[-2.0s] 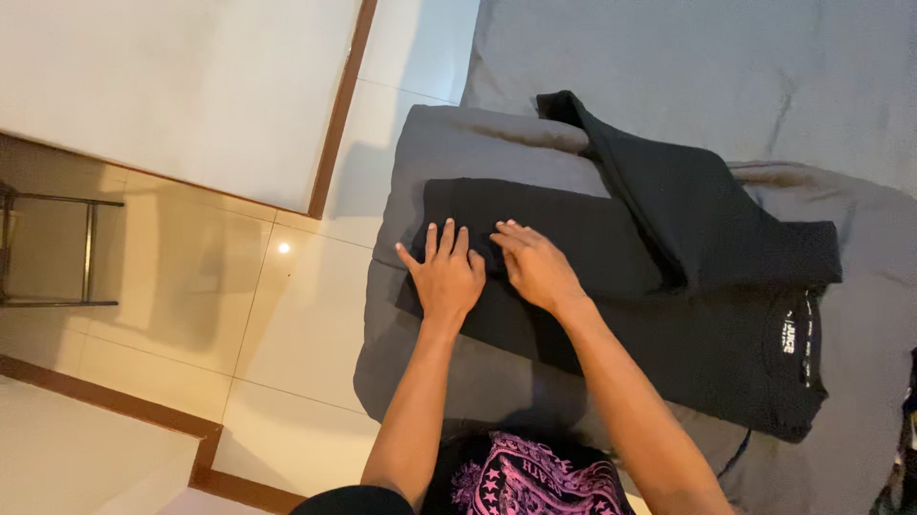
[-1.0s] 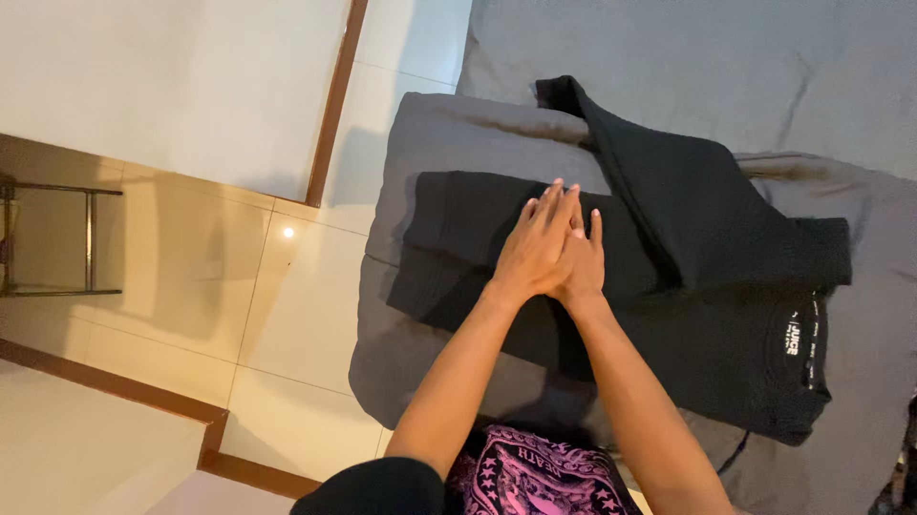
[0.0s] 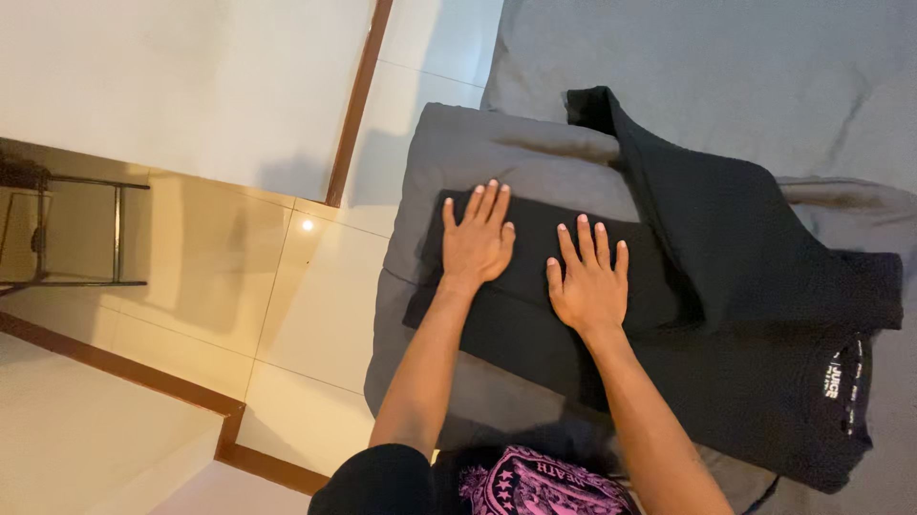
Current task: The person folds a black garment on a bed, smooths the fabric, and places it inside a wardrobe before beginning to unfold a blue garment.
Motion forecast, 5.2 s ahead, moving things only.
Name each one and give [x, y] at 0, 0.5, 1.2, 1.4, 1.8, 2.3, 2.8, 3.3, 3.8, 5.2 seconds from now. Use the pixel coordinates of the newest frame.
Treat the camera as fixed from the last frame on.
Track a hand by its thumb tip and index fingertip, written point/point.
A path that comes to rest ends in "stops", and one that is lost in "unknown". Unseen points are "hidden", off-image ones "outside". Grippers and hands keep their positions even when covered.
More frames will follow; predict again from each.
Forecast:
black sweatshirt: [653, 318] [653, 318] [653, 318] [653, 318] [666, 300] [663, 295] [650, 287] [656, 298] [650, 297] [648, 292]
left hand: [507, 227]/[505, 188] [504, 212]/[495, 176] [621, 264]/[617, 232] [661, 276]/[652, 263] [715, 290]/[681, 281] [689, 291]/[672, 286] [667, 316]/[660, 306] [686, 278]/[654, 258] [676, 282]/[674, 271] [666, 297]/[667, 288]
right hand: [553, 262]/[564, 227] [554, 258]/[565, 222] [632, 281]/[643, 256] [679, 288]/[692, 265] [773, 284]/[799, 268] [828, 303]/[833, 292] [798, 325]/[799, 309] [766, 273]/[772, 266] [716, 288]/[746, 266] [703, 291]/[702, 282]

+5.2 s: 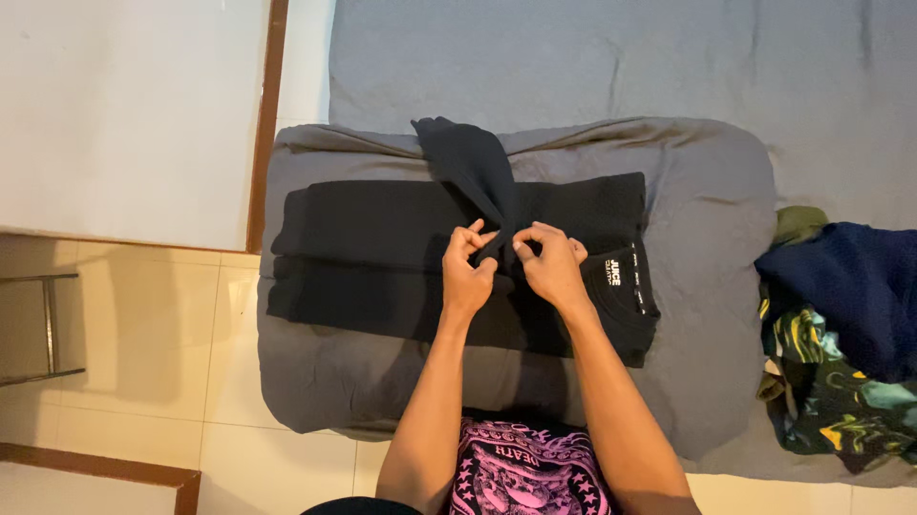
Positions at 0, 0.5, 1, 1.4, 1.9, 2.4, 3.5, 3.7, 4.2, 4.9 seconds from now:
black sweatshirt: [468, 259] [464, 259] [467, 260] [468, 258] [473, 257] [474, 252] [480, 250] [484, 250] [502, 246] [575, 236]
left hand: [488, 260]/[482, 251] [501, 240]/[473, 225] [509, 271]/[503, 246] [504, 270]/[503, 252] [520, 269]/[514, 256] [503, 221]/[495, 200] [488, 209]/[471, 194] [488, 211]/[470, 194] [583, 232]/[567, 201] [666, 250]/[655, 221]
right hand: [517, 246]/[517, 239] [521, 269]/[512, 257] [517, 234]/[544, 208] [529, 282]/[528, 285] [540, 264]/[540, 245] [527, 224]/[529, 208] [587, 192]/[609, 193] [598, 195]/[619, 197] [650, 200]/[660, 213] [656, 208]/[661, 198]

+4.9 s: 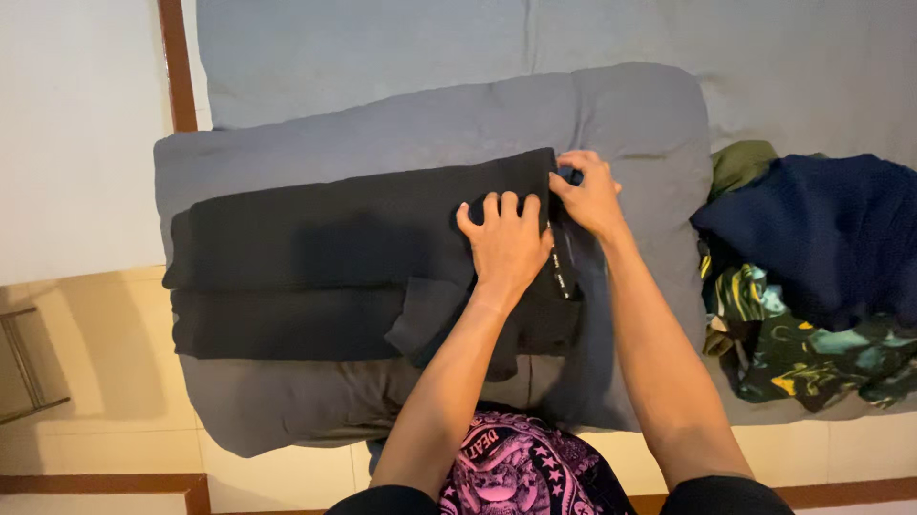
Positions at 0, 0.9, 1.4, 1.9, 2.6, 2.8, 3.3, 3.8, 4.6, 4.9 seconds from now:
black sweatshirt: [384, 265] [401, 267] [372, 283] [293, 317] [270, 334] [270, 334] [270, 334] [254, 337] [226, 348] [244, 337]
left hand: [549, 232]/[532, 203] [552, 243]/[547, 233] [512, 237]/[507, 233] [432, 256]/[410, 227] [411, 254]/[393, 214] [410, 253]/[390, 213] [399, 324]/[408, 293] [333, 304]/[326, 299] [193, 284]/[187, 283] [196, 282]/[194, 279]
right hand: [552, 177]/[559, 162] [560, 161]/[544, 156] [527, 178]/[528, 168] [481, 212]/[472, 173] [427, 232]/[441, 189] [437, 231]/[456, 186] [434, 301]/[433, 273] [412, 343]/[433, 337] [355, 356]/[375, 337] [383, 306]/[415, 311]

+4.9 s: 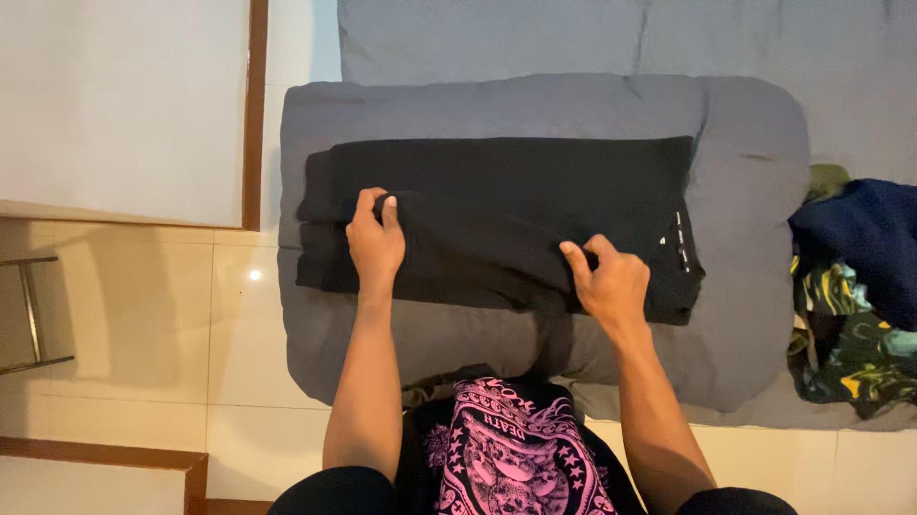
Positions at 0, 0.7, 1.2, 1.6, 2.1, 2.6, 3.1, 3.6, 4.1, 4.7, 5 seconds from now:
black sweatshirt: [504, 226] [500, 213] [495, 211] [485, 203] [482, 206] [490, 207] [492, 210] [502, 220] [502, 220] [509, 225] [510, 225]
left hand: [391, 194]/[384, 192] [396, 197]/[395, 185] [393, 205]/[385, 191] [357, 172]/[355, 165] [321, 153]/[321, 141] [325, 158]/[319, 152] [323, 157]/[315, 152] [397, 176]/[387, 150] [458, 171]/[455, 140] [579, 168]/[579, 145] [582, 180]/[571, 149]
right hand: [564, 245]/[588, 256] [527, 181]/[529, 174] [479, 206]/[488, 189] [462, 157]/[461, 152] [438, 138]/[438, 131] [434, 140]/[436, 134] [430, 142]/[435, 132] [408, 180]/[401, 150] [467, 180]/[463, 149] [639, 173]/[651, 155] [660, 170]/[662, 161]

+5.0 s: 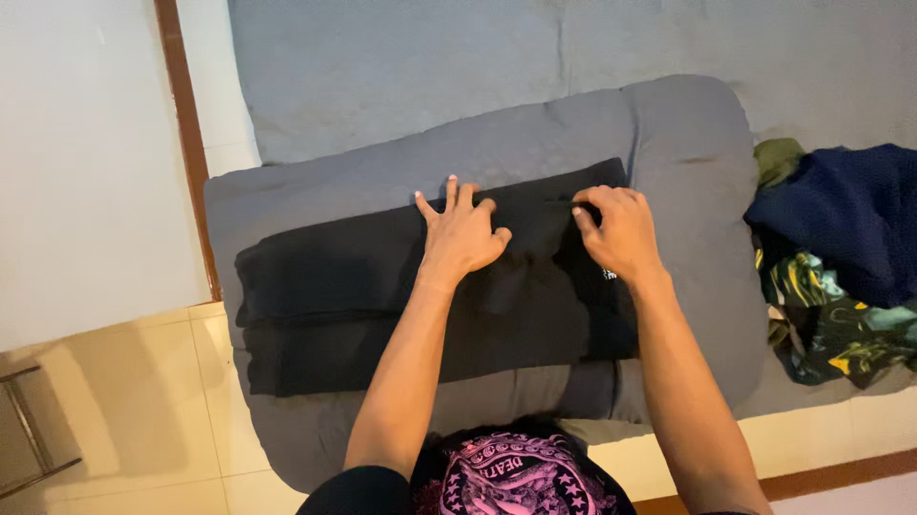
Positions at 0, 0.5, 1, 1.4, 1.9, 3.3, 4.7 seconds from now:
black sweatshirt: [444, 286] [452, 294] [457, 289] [453, 286] [453, 286] [453, 286] [425, 309]
left hand: [502, 232]/[488, 200] [478, 204]/[466, 201] [480, 222]/[468, 203] [488, 310]/[512, 284] [486, 305]/[487, 307] [319, 332]/[313, 315] [243, 316]/[230, 315]
right hand: [576, 211]/[578, 200] [572, 195]/[573, 187] [549, 208]/[548, 191] [526, 229]/[528, 210] [517, 241]/[521, 213] [338, 334]/[333, 299] [247, 268]/[244, 258]

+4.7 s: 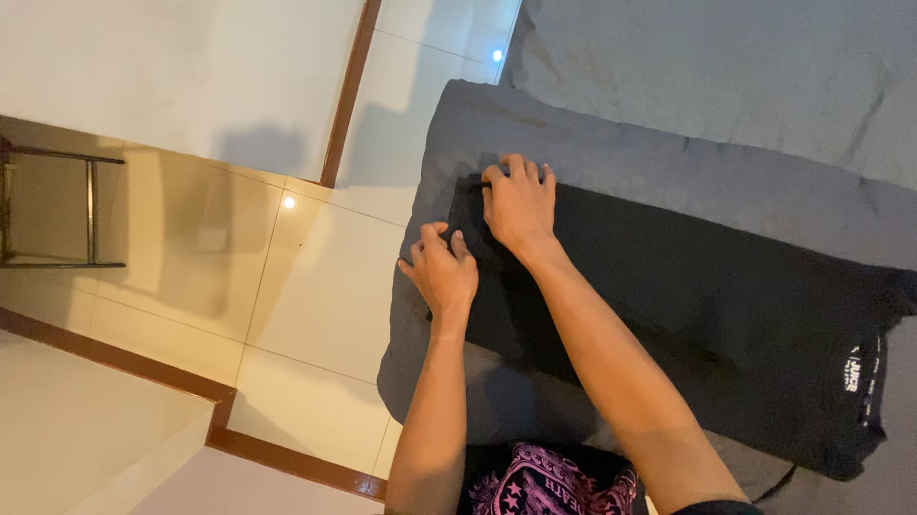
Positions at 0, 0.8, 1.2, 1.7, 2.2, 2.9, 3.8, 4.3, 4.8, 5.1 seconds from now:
black sweatshirt: [652, 315] [678, 323] [678, 323] [678, 323] [678, 323] [678, 323] [681, 328] [726, 361] [778, 361] [757, 342]
left hand: [459, 234]/[445, 227] [515, 257]/[507, 224] [653, 310]/[652, 271] [716, 338]/[727, 300] [760, 379]/[768, 330] [642, 306]/[632, 267] [491, 250]/[463, 242] [587, 285]/[562, 258] [715, 348]/[716, 302] [729, 382]/[731, 324]
right hand: [488, 190]/[488, 178] [548, 240]/[554, 205] [671, 286]/[687, 251] [715, 322]/[738, 285] [774, 296]/[806, 265] [637, 278]/[660, 238] [529, 301]/[552, 258] [668, 289]/[640, 251] [727, 297]/[692, 271] [702, 289]/[701, 286]

